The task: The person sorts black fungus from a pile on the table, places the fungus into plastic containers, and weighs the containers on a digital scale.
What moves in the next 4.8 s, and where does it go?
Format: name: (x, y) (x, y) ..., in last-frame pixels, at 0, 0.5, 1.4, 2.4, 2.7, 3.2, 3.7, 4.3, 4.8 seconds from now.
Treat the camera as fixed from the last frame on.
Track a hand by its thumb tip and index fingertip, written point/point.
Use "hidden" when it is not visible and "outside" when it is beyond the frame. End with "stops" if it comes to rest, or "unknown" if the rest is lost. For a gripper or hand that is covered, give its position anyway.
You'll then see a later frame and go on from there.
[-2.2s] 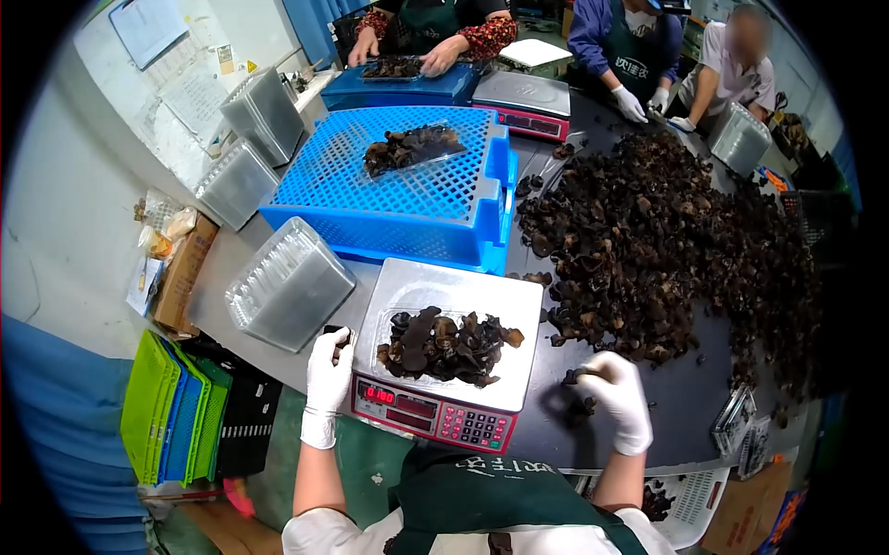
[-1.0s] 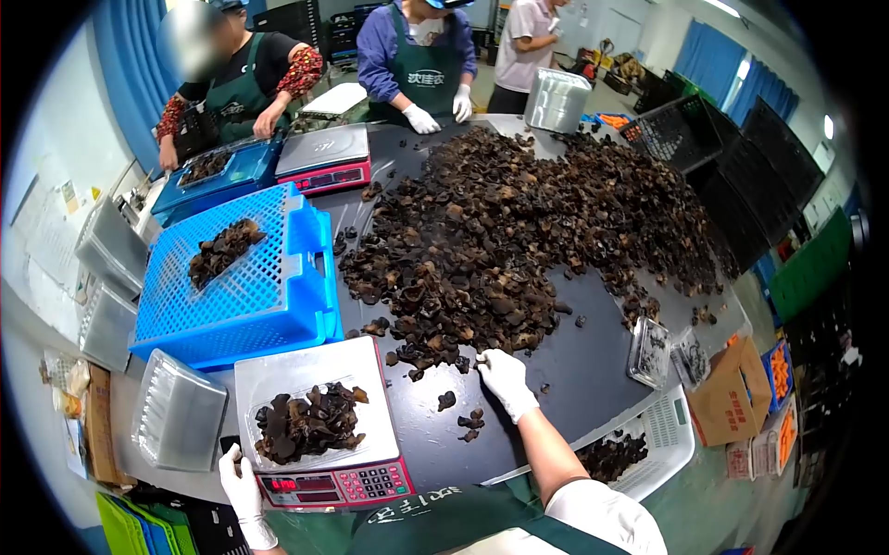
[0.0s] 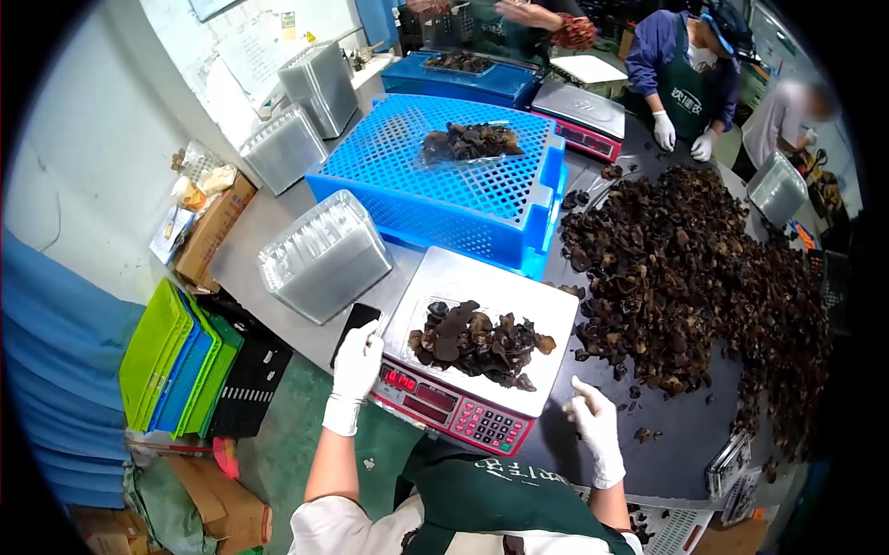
clear plastic container of black fungus: (479, 344) (483, 340) (482, 186) (488, 154) stops
clear plastic container: hidden hidden hidden (337, 243) (387, 254) (499, 338) stops
small clump of black fungus: hidden hidden hidden hidden hidden hidden (605, 430) (591, 414) (570, 424)
left hand: (376, 340)/(374, 324) (401, 348)/(415, 344) (421, 206)/(421, 197) (305, 236)/(303, 234) (360, 279)/(365, 277) (508, 410)/(521, 390) (593, 430)/(607, 423) (588, 411)/(590, 399) (573, 432)/(576, 409)
right hand: (573, 401)/(571, 381) (548, 380)/(554, 354) (549, 205)/(549, 195) (629, 392)/(626, 380) (640, 423)/(645, 413) (589, 392)/(594, 382) (658, 437)/(661, 433) (639, 427)/(640, 413) (628, 411)/(624, 408)

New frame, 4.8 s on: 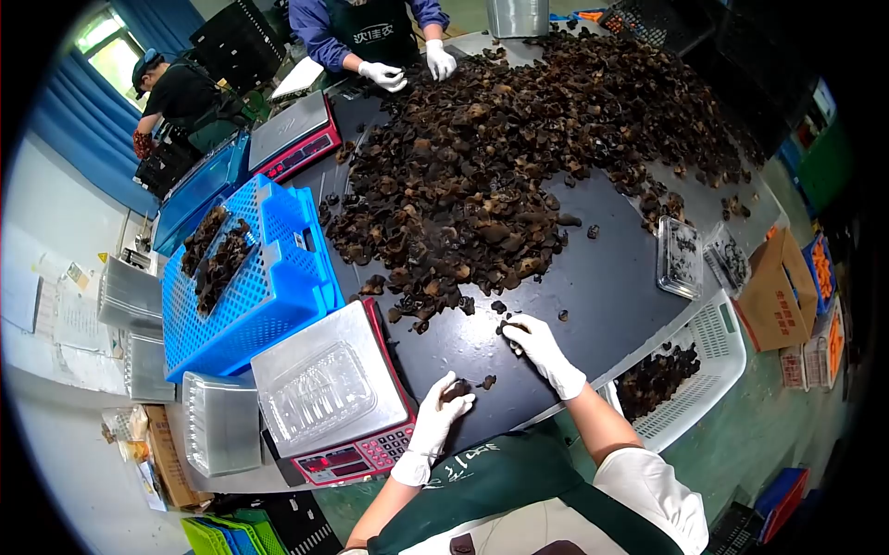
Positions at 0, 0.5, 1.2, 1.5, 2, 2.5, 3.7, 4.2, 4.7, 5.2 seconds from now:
small clump of black fungus: (456, 391) (390, 440) (293, 415) hidden hidden hidden hidden hidden hidden (309, 410)
left hand: (460, 397)/(452, 373) (378, 425)/(394, 427) (302, 407)/(287, 395) (315, 416)/(311, 394) (505, 379)/(482, 341) (600, 396)/(619, 367) unknown
right hand: (502, 332)/(500, 329) (431, 405)/(426, 382) (482, 324)/(487, 317) (586, 322)/(587, 326) (541, 364)/(547, 338) (687, 364)/(706, 362) unknown

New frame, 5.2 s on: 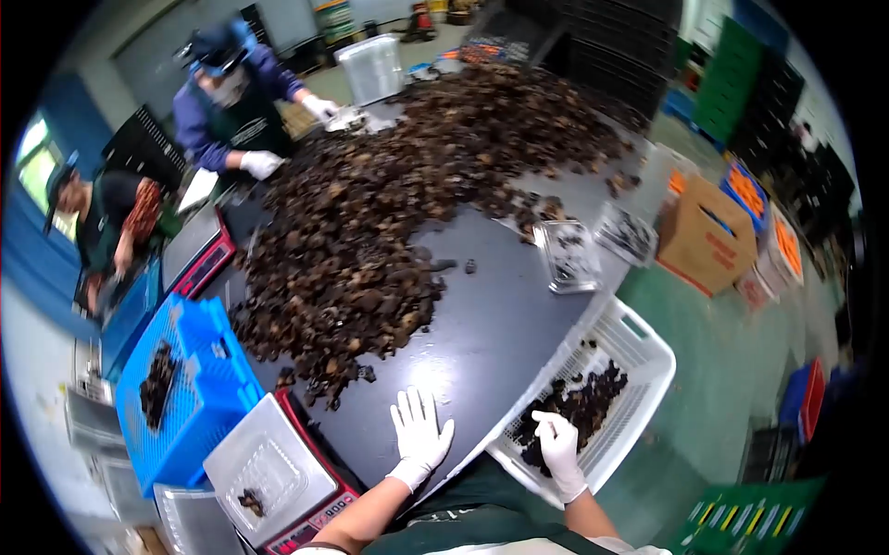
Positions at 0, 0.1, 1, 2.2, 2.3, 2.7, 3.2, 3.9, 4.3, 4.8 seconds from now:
left hand: (450, 423)/(425, 393) (447, 425)/(423, 394) (359, 361)/(335, 336) (352, 459)/(334, 441) (352, 458)/(332, 439) (352, 450)/(331, 432) (371, 407)/(359, 385) (367, 438)/(348, 417) (363, 440)/(353, 421) (403, 437)/(389, 404)
right hand: (538, 424)/(530, 416) (521, 390)/(512, 383) (381, 337)/(371, 306) (360, 397)/(354, 394) (353, 396)/(348, 392) (359, 381)/(354, 377) (443, 360)/(442, 356) (388, 383)/(386, 379) (365, 379)/(353, 377) (429, 388)/(426, 380)

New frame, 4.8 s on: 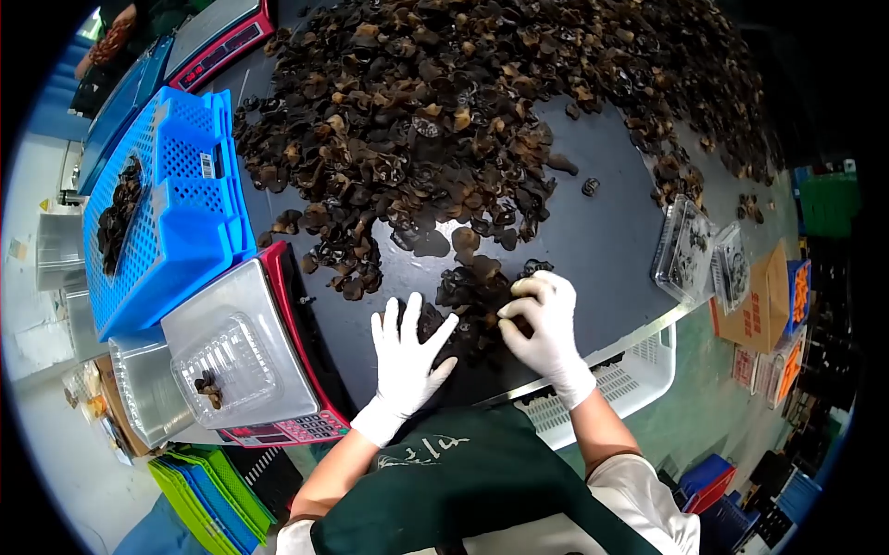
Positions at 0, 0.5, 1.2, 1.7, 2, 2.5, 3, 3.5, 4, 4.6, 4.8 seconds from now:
handful of black fungus: (472, 302) (472, 302) (472, 302) (472, 302) (472, 302) (468, 330) (451, 338) (440, 336) (326, 325) (228, 372) (244, 370)
left hand: (446, 359)/(446, 315) (416, 360)/(376, 303) (429, 358)/(427, 334) (413, 333)/(414, 303) (386, 338)/(380, 308) (428, 348)/(427, 327) (447, 360)/(438, 308) (433, 352)/(430, 333) (214, 399)/(192, 376) (221, 396)/(200, 377) (214, 392)/(201, 385)
right hand: (509, 321)/(512, 312) (549, 358)/(549, 357) (515, 331)/(515, 312) (495, 332)/(494, 313) (508, 340)/(500, 335) (496, 336)/(491, 312) (460, 371)/(451, 307) (448, 351)/(429, 330) (299, 305)/(289, 309) (245, 424)/(225, 400) (265, 369)/(250, 351)

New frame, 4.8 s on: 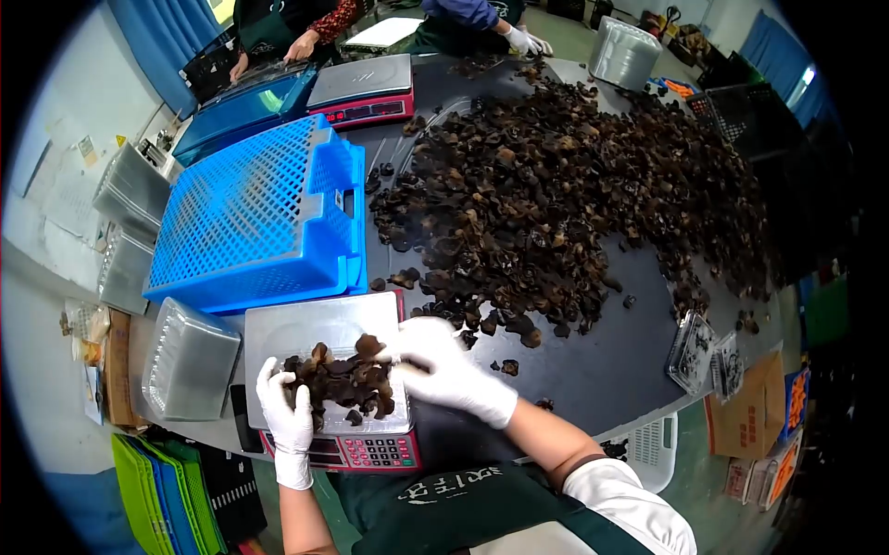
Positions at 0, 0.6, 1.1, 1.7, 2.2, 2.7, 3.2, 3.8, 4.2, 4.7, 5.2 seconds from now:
left hand: (302, 389)/(289, 379) (481, 366)/(477, 338) (480, 410)/(483, 399) (295, 407)/(279, 380) (237, 416)/(227, 391) (328, 376)/(327, 357) (327, 423)/(295, 377) (361, 415)/(300, 366) (251, 400)/(231, 377) (312, 389)/(290, 364) (257, 406)/(246, 388)
right hand: (400, 372)/(392, 354) (553, 338)/(551, 322) (484, 340)/(484, 317) (324, 427)/(293, 384) (374, 319)/(361, 300) (382, 302)/(381, 300) (378, 315)/(373, 304) (345, 398)/(325, 350) (445, 325)/(442, 314) (450, 327)/(444, 316) (435, 357)/(431, 346)

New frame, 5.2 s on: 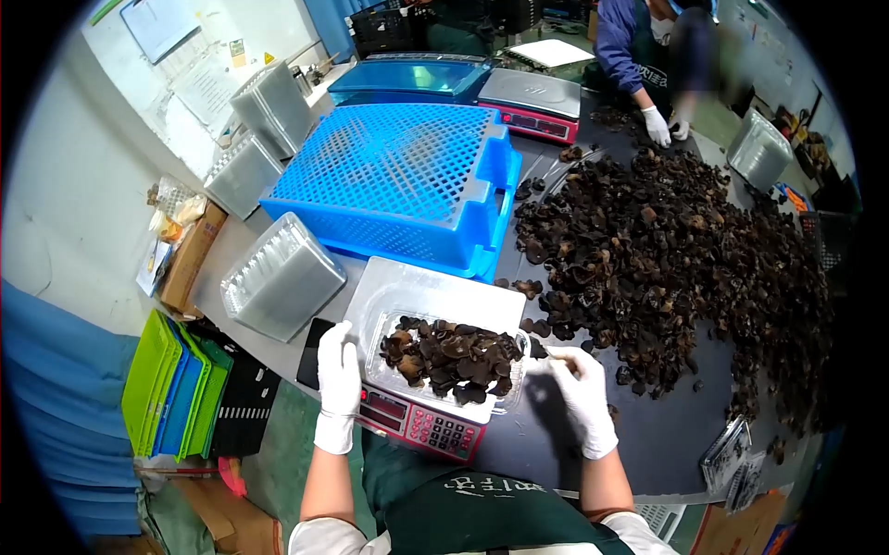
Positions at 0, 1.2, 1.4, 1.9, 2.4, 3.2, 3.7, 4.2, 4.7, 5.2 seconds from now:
clear plastic container: (447, 361) (457, 194) (435, 162) (408, 67) stops
clear plastic container: hidden (261, 261) (261, 261) (276, 262) (414, 328) (434, 336) stops
left hand: (352, 346)/(348, 326) (362, 230)/(356, 216) (298, 262)/(290, 247) (270, 282)/(268, 283) (370, 338)/(373, 336) (528, 412)/(538, 399) (588, 361)/(595, 334) (511, 425)/(515, 419) (535, 376)/(543, 350) (467, 360)/(476, 341)
right hand: (547, 365)/(545, 355) (504, 208)/(503, 190) (469, 177)/(477, 164) (554, 252)/(546, 240) (525, 388)/(544, 349) (559, 389)/(557, 382) (646, 412)/(639, 413) (622, 410)/(627, 397) (607, 378)/(610, 364) (543, 333)/(547, 321)

